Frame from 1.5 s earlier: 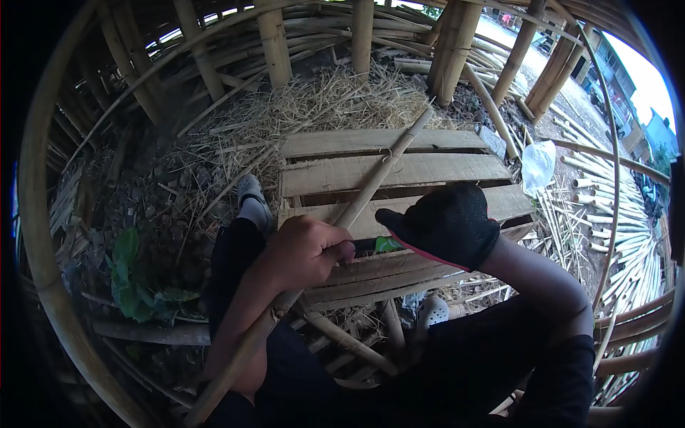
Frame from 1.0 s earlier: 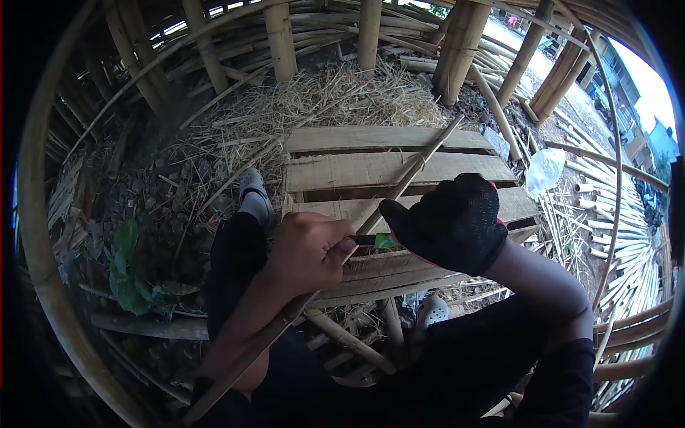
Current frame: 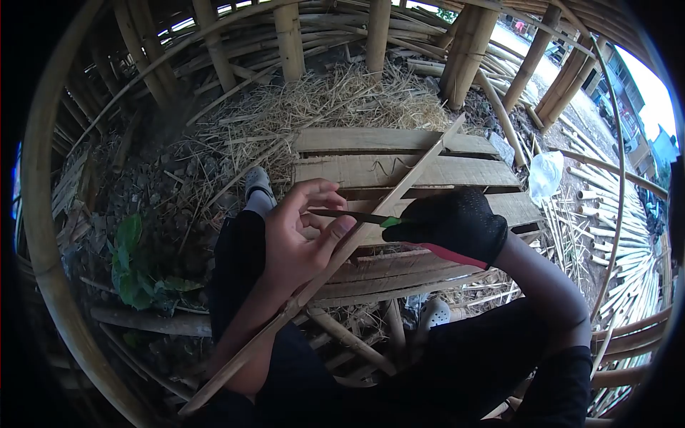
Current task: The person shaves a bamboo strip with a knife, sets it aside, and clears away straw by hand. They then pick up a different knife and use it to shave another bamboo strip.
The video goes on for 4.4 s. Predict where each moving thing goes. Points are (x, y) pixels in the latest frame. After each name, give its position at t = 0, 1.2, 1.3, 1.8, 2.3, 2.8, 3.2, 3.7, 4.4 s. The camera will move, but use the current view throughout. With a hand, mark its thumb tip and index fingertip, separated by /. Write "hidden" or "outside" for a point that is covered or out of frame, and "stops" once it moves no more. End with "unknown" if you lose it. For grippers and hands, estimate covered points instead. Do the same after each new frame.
long flat bamboo strip: (355, 240) (360, 253) stops
green-handled knife: (381, 221) (360, 215) (364, 212) (363, 209) (370, 212) (376, 216) (381, 224) (391, 235) (387, 256)
left hand: (362, 216)/(350, 200) (319, 187)/(325, 193) (321, 180)/(328, 189) (344, 194)/(350, 199) (341, 198)/(344, 205) (340, 203)/(347, 206) (338, 212)/(337, 205) (350, 230)/(347, 231) (344, 238)/(349, 253)
right hand: (402, 231)/(400, 220) (378, 238)/(371, 223) (376, 236)/(376, 213) (381, 221)/(386, 191) (378, 225)/(385, 195) (384, 232)/(395, 200) (395, 239)/(389, 247) (411, 248)/(401, 236) (403, 265)/(393, 261)

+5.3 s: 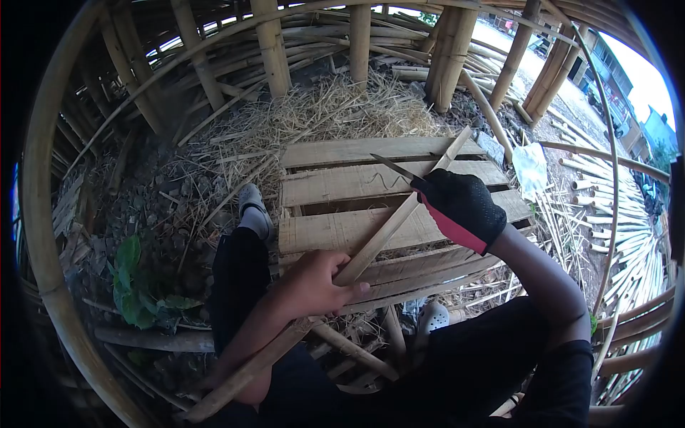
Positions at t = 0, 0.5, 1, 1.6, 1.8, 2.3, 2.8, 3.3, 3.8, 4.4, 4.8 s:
green-handled knife: (411, 178) (416, 188) (441, 198) (403, 214) (391, 220) (408, 200) (399, 198) (392, 226) (381, 264) (393, 264) (391, 267)
left hand: (366, 283)/(351, 274) (338, 251)/(351, 265) (343, 259)/(354, 280) (340, 255)/(343, 284) (342, 256)/(343, 285) (343, 263)/(336, 290) (343, 259)/(336, 285) (351, 260)/(358, 263) (356, 270)/(359, 278) (354, 271)/(357, 279) (359, 277)/(358, 281)
right hand: (419, 194)/(415, 181) (427, 186)/(439, 197) (449, 182)/(454, 201) (416, 208)/(435, 217) (408, 227)/(421, 226) (414, 198)/(421, 203) (410, 188)/(417, 188) (411, 208)/(426, 213) (384, 277)/(405, 244) (410, 270)/(418, 246) (412, 265)/(413, 252)

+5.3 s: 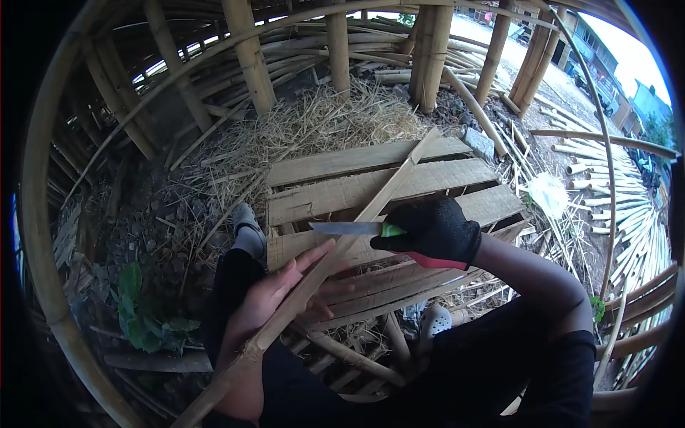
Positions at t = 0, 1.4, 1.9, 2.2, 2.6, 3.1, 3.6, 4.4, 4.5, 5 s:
long flat bamboo strip: (330, 260) (356, 249) (360, 245) (374, 239) (383, 240) (363, 262) (346, 268) (343, 268) (337, 267) (336, 285)
green-handled knife: (379, 229) (360, 285) (354, 293) (364, 300) (386, 307) (389, 302) (376, 295) (368, 293) (370, 281) (368, 261)
left hand: (296, 260)/(338, 252) (336, 295)/(326, 305) (334, 298)/(319, 308) (348, 304)/(331, 312) (366, 308)/(348, 320) (375, 305)/(352, 326) (362, 300)/(340, 321) (364, 305)/(356, 314) (352, 280)/(355, 287) (323, 289)/(311, 281)
right hand: (382, 249)/(393, 231) (398, 283)/(389, 281) (395, 297)/(383, 292) (406, 303)/(397, 299) (423, 314)/(410, 306) (419, 306)/(401, 295) (405, 296)/(392, 291) (408, 302)/(365, 288) (388, 279)/(397, 290) (412, 224)/(417, 228)

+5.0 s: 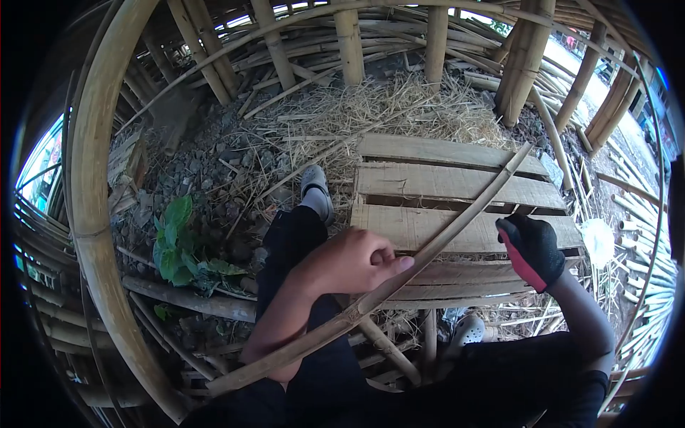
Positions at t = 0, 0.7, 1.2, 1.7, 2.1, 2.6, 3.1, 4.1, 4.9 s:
long flat bamboo strip: (415, 265) (370, 196) (380, 185) (431, 295) (470, 297) (518, 263) (520, 287) (515, 283) (515, 283)
green-handled knife: (450, 251) (446, 233) (517, 156) (460, 281) hidden hidden hidden (348, 159) (312, 187)
slatted wooden crate: (462, 212) (451, 208) (439, 146) (448, 151) stops
pile of straw shavings: hidden hidden (446, 235) (446, 235) (446, 235) (444, 238) (444, 220) (444, 220) (406, 235)
left hand: (404, 267)/(390, 256) (298, 253)/(305, 251) (306, 263)/(308, 255) (357, 348)/(362, 337) (443, 295)/(438, 297) (431, 279)/(448, 241) (401, 206)/(406, 187) (347, 167)/(360, 155) (302, 167)/(308, 165)
right hand: (499, 227)/(500, 232) (453, 235)/(469, 221) (508, 173)/(513, 158) (479, 289)/(485, 257) (507, 289)/(501, 284) (537, 278)/(536, 281) (527, 288)/(529, 295) (355, 174)/(353, 166) (397, 251)/(412, 234)

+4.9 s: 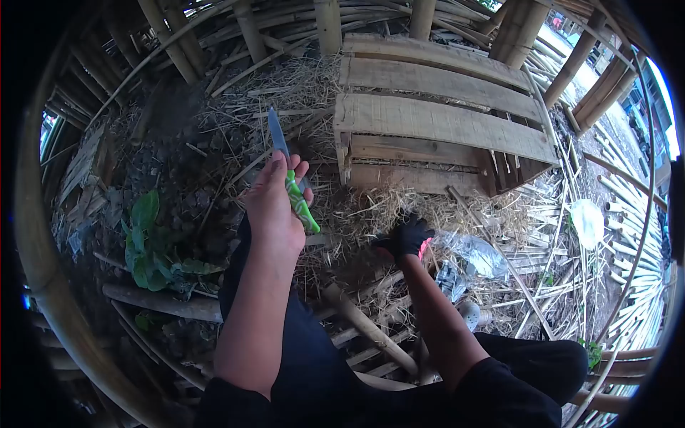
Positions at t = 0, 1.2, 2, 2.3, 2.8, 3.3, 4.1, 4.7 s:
green-handled knife: (289, 177) (311, 176) (302, 171) (304, 184) (323, 185) (340, 192) stops
crumpled newspaper with straw: (462, 262) (599, 169) (264, 123) stops
pile of straw shavings: (396, 219) (391, 229) (391, 229) (391, 229) (400, 236) (390, 224) (390, 204) (387, 220)
left hand: (276, 152)/(283, 149) (304, 154)/(310, 154) (294, 158)/(300, 159) (294, 162)/(300, 161) (319, 165)/(325, 162) (334, 172)/(341, 166) (332, 169)/(336, 162) (337, 169)/(342, 161)
right hand: (386, 236)/(401, 216) (634, 226)/(642, 208) outside (489, 160)/(502, 152) (408, 238)/(425, 243) (368, 222)/(397, 203) (416, 201)/(431, 177) (413, 229)/(422, 221)

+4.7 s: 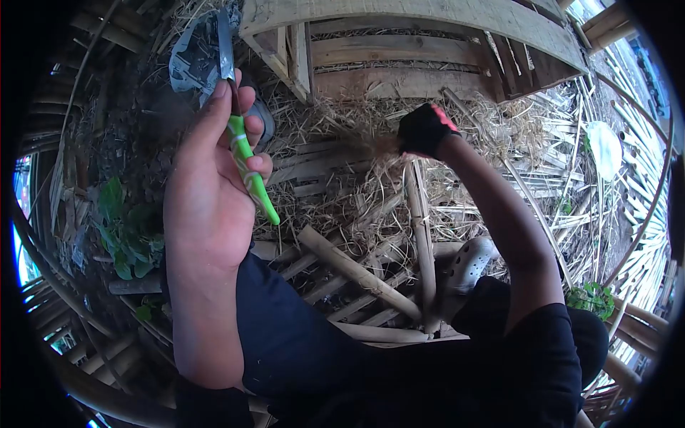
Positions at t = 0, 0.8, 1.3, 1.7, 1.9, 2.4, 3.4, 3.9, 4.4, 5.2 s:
long flat bamboo strip: (519, 182) (519, 182) (519, 182) (519, 182) (519, 182) (519, 182) (519, 182) (519, 182) (525, 233) (565, 211)
green-handled knife: (236, 118) (382, 220) (379, 227) (421, 249) (624, 250) (610, 306) (600, 272) (613, 243) (623, 225) (635, 193)
left hand: (217, 90)/(236, 73) (397, 208)/(397, 207) (393, 212)/(393, 206) (437, 232)/(434, 227) (642, 249)/(633, 208) (618, 312)/(612, 302) (609, 275)/(601, 264) (624, 243)/(615, 230) (634, 225)/(625, 212) (646, 193)/(637, 178)
right hand: (401, 145)/(412, 134) (376, 226)/(365, 205) (416, 236)/(430, 230) (523, 210)/(528, 195) (640, 211)/(629, 188) (544, 235)/(536, 231) (480, 285)/(481, 290) (527, 210)/(545, 201) (514, 219)/(515, 220) (565, 214)/(563, 211)

